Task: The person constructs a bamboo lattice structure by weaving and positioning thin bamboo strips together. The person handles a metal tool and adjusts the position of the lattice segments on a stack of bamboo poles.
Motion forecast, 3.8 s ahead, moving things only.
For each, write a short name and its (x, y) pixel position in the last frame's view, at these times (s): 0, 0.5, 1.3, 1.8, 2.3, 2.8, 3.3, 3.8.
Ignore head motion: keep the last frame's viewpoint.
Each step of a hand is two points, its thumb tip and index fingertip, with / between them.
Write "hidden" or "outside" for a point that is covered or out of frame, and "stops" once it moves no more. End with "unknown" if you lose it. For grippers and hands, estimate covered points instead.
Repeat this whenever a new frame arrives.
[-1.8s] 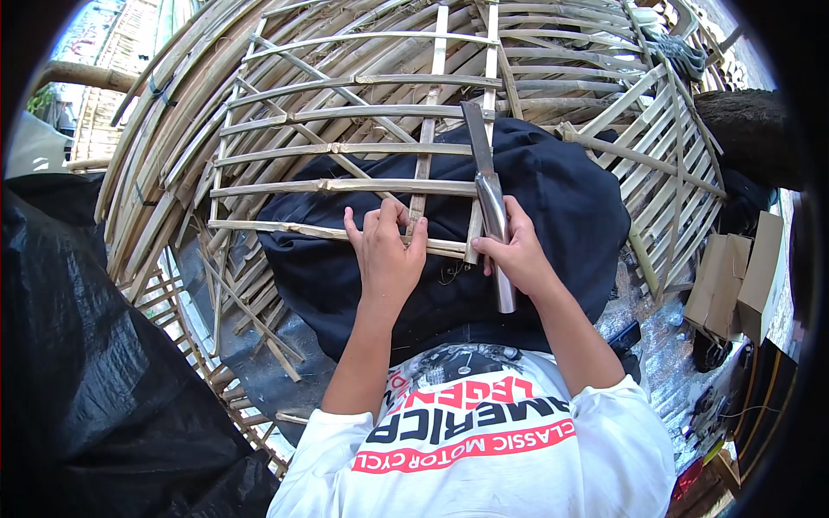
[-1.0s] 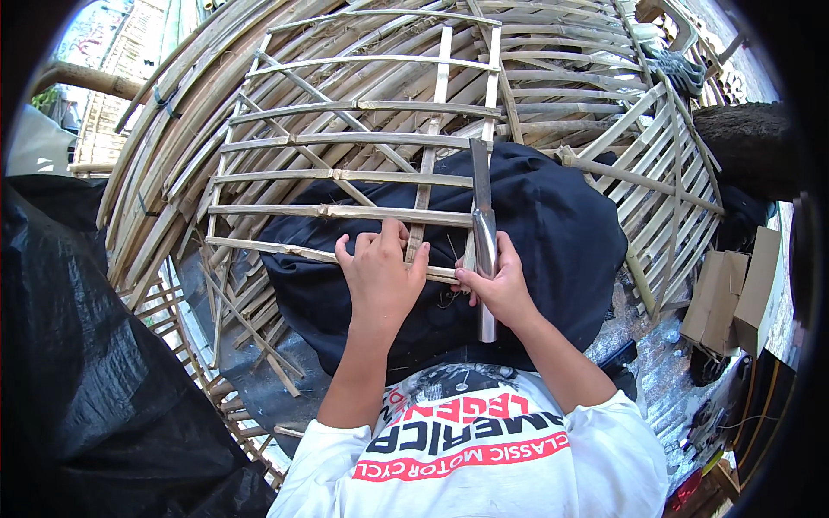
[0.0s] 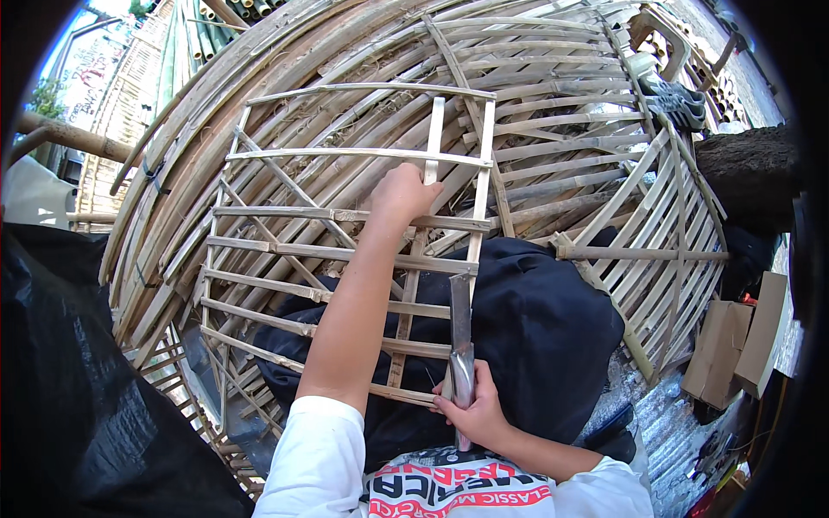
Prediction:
bamboo lattice panel: (343, 223) (337, 221) (340, 217) (344, 215) (332, 213) (311, 257) (314, 281) (327, 309)
metal-handled machete: (462, 360) (462, 356) (457, 356) (455, 364) (430, 372) (343, 421) (426, 390) (549, 163)
loose bamboo strip: (421, 236) (422, 237) (423, 232) (423, 226) (405, 215) (363, 259) (373, 294) (381, 345)
left hand: (438, 187)/(416, 191) (442, 183)/(419, 190) (440, 194)/(417, 194) (442, 187)/(417, 188) (429, 175)/(410, 165) (389, 252)/(373, 238) (393, 299)/(376, 283) (396, 361)/(374, 347)
right hand: (436, 400)/(455, 371) (436, 395)/(455, 368) (431, 395)/(450, 369) (430, 403)/(450, 376) (397, 415)/(424, 386) (356, 469)/(351, 425) (416, 441)/(419, 396) (517, 199)/(536, 172)

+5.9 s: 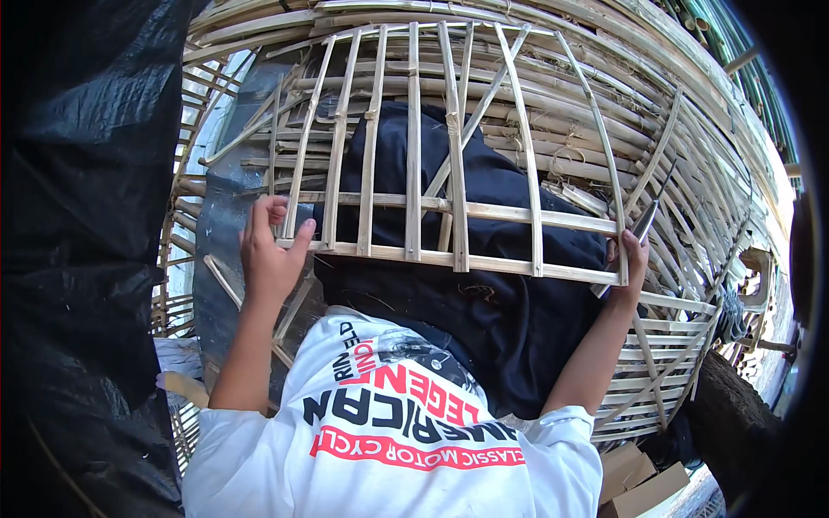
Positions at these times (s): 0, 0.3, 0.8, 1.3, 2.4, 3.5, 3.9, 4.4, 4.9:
bamboo lattice panel: (440, 145) (433, 150) (419, 152) (415, 157) (401, 155) (448, 102) (529, 63) (526, 85) (531, 80)
metal-handled machete: (644, 223) (647, 227) (642, 238) (636, 250) (617, 263) (669, 294) (684, 232) (657, 220) (648, 218)
loose bamboo strip: (453, 207) (446, 213) (427, 217) (418, 223) (396, 236) (425, 194) (506, 128) (508, 149) (512, 147)
left hand: (313, 229)/(295, 222) (308, 225)/(294, 202) (281, 229)/(278, 204) (278, 234)/(268, 205) (247, 224)/(253, 195) (269, 155)/(280, 129) (356, 83)/(366, 69) (366, 77)/(358, 54) (511, 160)/(520, 149)
right hand: (624, 227)/(620, 217) (626, 234)/(632, 221) (615, 245)/(628, 233) (603, 254)/(625, 241) (573, 275)/(601, 261) (623, 286)/(664, 274) (651, 222)/(663, 218) (626, 213)/(642, 211) (618, 212)/(632, 208)

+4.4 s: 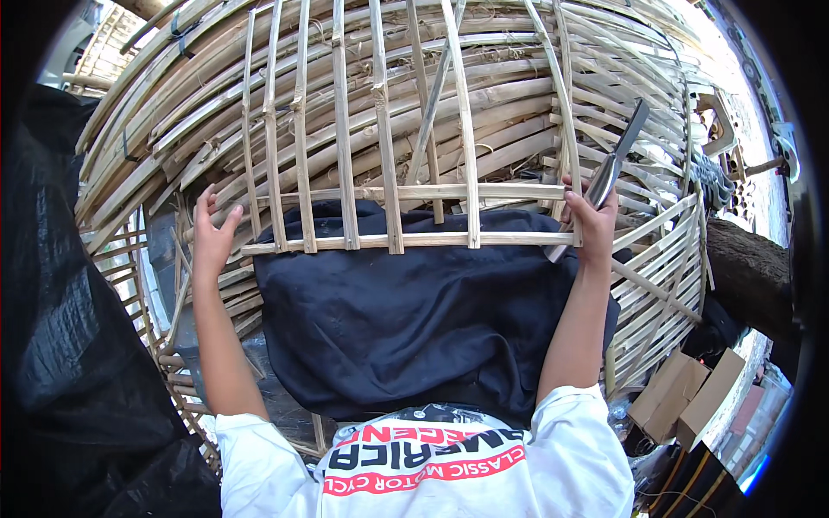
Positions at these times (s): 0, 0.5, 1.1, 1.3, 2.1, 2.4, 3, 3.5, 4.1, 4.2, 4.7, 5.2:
bamboo lattice panel: (389, 110) (390, 105) (390, 103) (383, 111) (376, 116) (372, 125) (366, 117) (363, 112) (365, 113) (375, 108) (390, 110) (357, 126)
metal-handled machete: (605, 179) (593, 183) (593, 200) (591, 197) (595, 196) (596, 194) (592, 190) (584, 187) (588, 189) (596, 190) (598, 190) (579, 193)
loose bamboo strip: (408, 193) (409, 194) (404, 183) (400, 189) (395, 187) (386, 188) (380, 182) (373, 184) (386, 182) (395, 181) (400, 183) (379, 205)
left hand: (235, 207)/(214, 187) (417, 205)/(420, 186) (437, 193)/(429, 187) (434, 198)/(428, 188) (437, 195)/(436, 172) (252, 194)/(235, 199) (238, 221)/(248, 224) (252, 225)/(246, 215) (243, 225)/(232, 226) (246, 224)/(235, 225) (241, 229)/(233, 233) (222, 248)/(219, 252)
right hand: (567, 191)/(584, 174) (557, 197)/(571, 178) (555, 200)/(577, 183) (554, 199)/(573, 186) (564, 199)/(579, 182) (564, 198)/(579, 181) (561, 194)/(572, 178) (552, 194)/(563, 177) (556, 192)/(565, 180) (566, 193)/(572, 182) (570, 191)/(575, 176) (545, 197)/(556, 189)

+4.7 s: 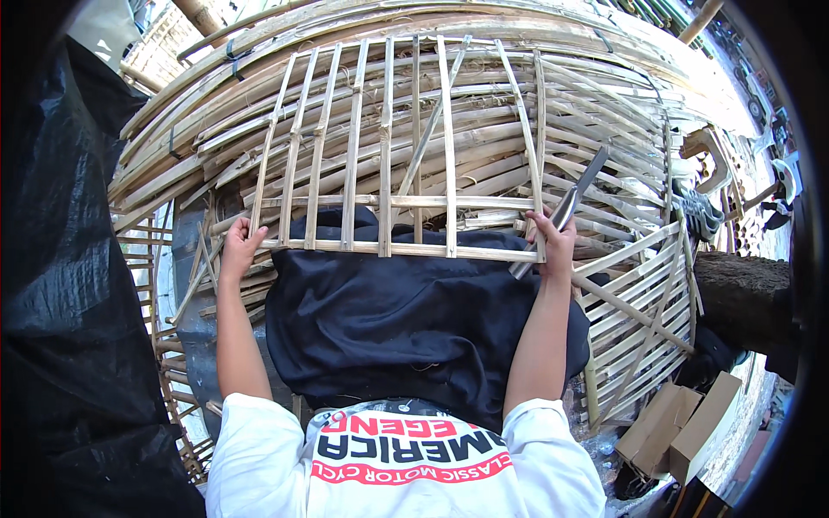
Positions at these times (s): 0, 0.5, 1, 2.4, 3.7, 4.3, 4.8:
bamboo lattice panel: (391, 142) (366, 152) (370, 157) (365, 159) (380, 141) (383, 144) (377, 147)
metal-handled machete: (565, 211) (547, 214) (553, 218) (546, 228) (528, 215) stops
loose bamboo strip: (395, 201) (376, 217) (376, 219) (373, 224) (388, 220) stops
left hand: (263, 227)/(256, 229) (245, 240)/(241, 243) (246, 250)/(240, 254) (240, 247)/(234, 251) (402, 158)/(407, 166) (424, 144)/(421, 159) (428, 173)/(417, 191)
right hand: (538, 212)/(545, 201) (516, 218)/(527, 212) (523, 225)/(535, 213) (514, 234)/(528, 222) (495, 224)/(512, 212) stops

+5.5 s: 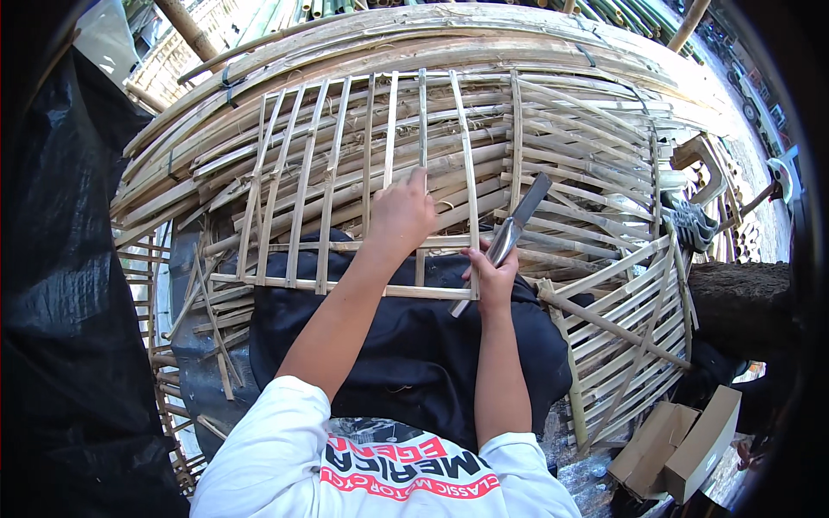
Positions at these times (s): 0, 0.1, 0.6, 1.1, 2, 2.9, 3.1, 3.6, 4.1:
left hand: (428, 198)/(419, 168) (410, 188)/(393, 170) (407, 205)/(396, 212) (411, 233)/(418, 223) (408, 240)/(418, 225) (412, 244)/(425, 230) stops

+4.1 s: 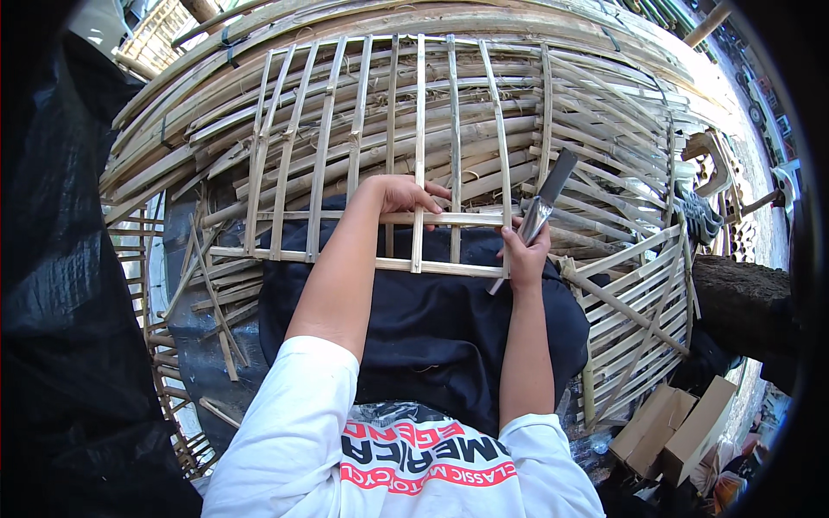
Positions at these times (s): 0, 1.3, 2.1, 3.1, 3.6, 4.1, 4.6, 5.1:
metal-handled machete: (535, 219) (529, 216) (509, 219) (491, 221) (480, 222) (481, 224) (510, 218) (524, 215)
loose bamboo strip: (380, 218) (387, 215) (362, 195) (350, 206) (377, 209) (393, 208) (378, 211) (387, 214)
left hand: (440, 214)/(449, 198) (428, 155)/(421, 179) (418, 160)/(411, 181) (386, 192)/(384, 188) (418, 196)/(404, 201) (416, 161)/(416, 184) (455, 200)/(402, 162) (458, 202)/(403, 164)
right hand: (505, 227)/(520, 216) (514, 222)/(516, 211) (493, 217)/(491, 208) (478, 227)/(473, 212) (472, 247)/(453, 225) (471, 251)/(457, 222) (491, 221)/(494, 221) (517, 203)/(508, 211)

